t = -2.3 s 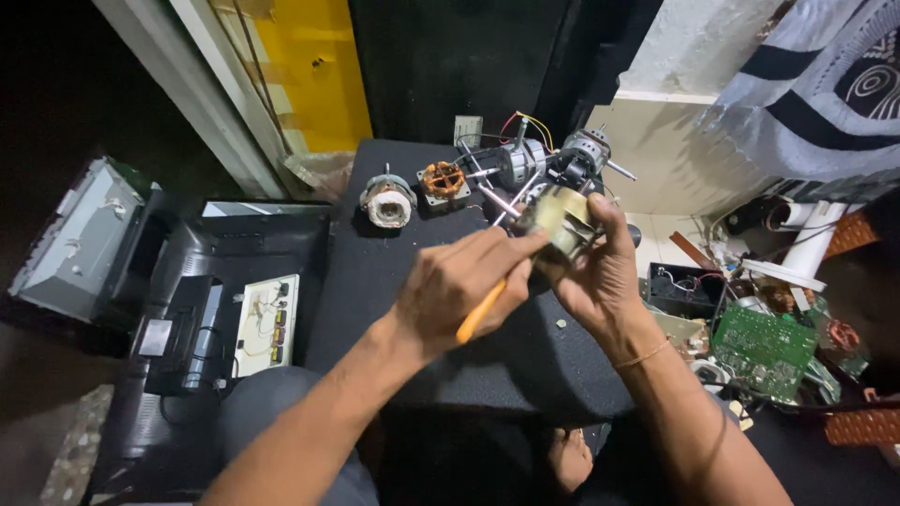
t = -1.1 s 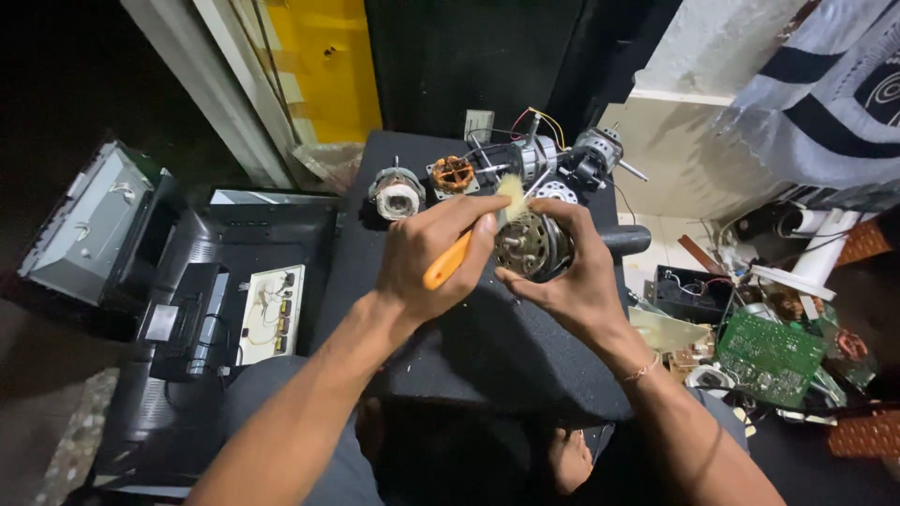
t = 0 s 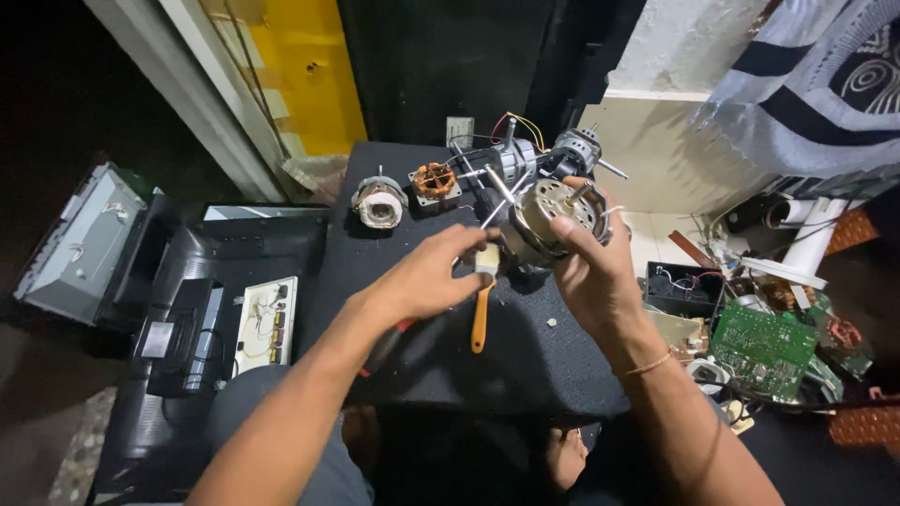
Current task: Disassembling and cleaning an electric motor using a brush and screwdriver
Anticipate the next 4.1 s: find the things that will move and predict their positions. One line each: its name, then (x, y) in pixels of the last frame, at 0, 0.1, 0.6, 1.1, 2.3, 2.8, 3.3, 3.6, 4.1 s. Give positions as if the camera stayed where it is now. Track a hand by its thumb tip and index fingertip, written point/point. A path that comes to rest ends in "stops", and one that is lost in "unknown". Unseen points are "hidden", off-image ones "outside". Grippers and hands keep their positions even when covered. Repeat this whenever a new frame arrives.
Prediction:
brass-colored electric motor: (554, 222) (542, 222) (543, 227) (544, 229) (500, 224) (502, 230) (503, 236) (509, 247) (526, 244)
left hand: (490, 285)/(490, 248) (500, 284)/(509, 246) (512, 266)/(511, 283) (514, 250)/(509, 282) (505, 229)/(483, 264) (490, 224)/(486, 275) (470, 215)/(513, 278) (474, 221)/(513, 297) (505, 248)/(504, 285)
right hand: (550, 219)/(566, 177) (558, 218)/(559, 180) (574, 206)/(557, 183) (571, 230)/(553, 181) (556, 224)/(528, 190) (563, 208)/(548, 193) (539, 217)/(528, 189) (535, 229)/(507, 212) (529, 222)/(519, 202)

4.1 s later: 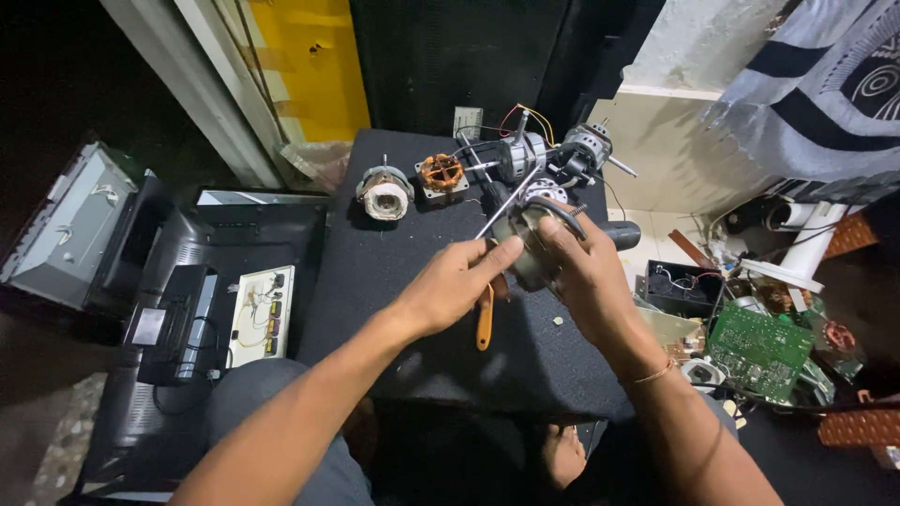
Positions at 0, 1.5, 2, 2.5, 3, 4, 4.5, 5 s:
brass-colored electric motor: (534, 242) (587, 236) (593, 237) (587, 239) (590, 237) (587, 238) (583, 228) (582, 229)
orange-handled paintbrush: (487, 301) (487, 282) (488, 249) (523, 246) (537, 288) (532, 305) (541, 272) (543, 272)
left hand: (514, 245)/(509, 282) (494, 313)/(475, 288) (480, 255)/(472, 260) (504, 264)/(516, 242) (526, 310)/(532, 281) (522, 317)/(513, 309) (523, 295)/(527, 269) (531, 295)/(530, 270)
right hand: (540, 220)/(529, 198) (619, 201)/(599, 216) (620, 203)/(604, 212) (585, 204)/(605, 213) (588, 205)/(612, 212) (613, 206)/(601, 219) (616, 200)/(587, 222) (624, 198)/(591, 226)

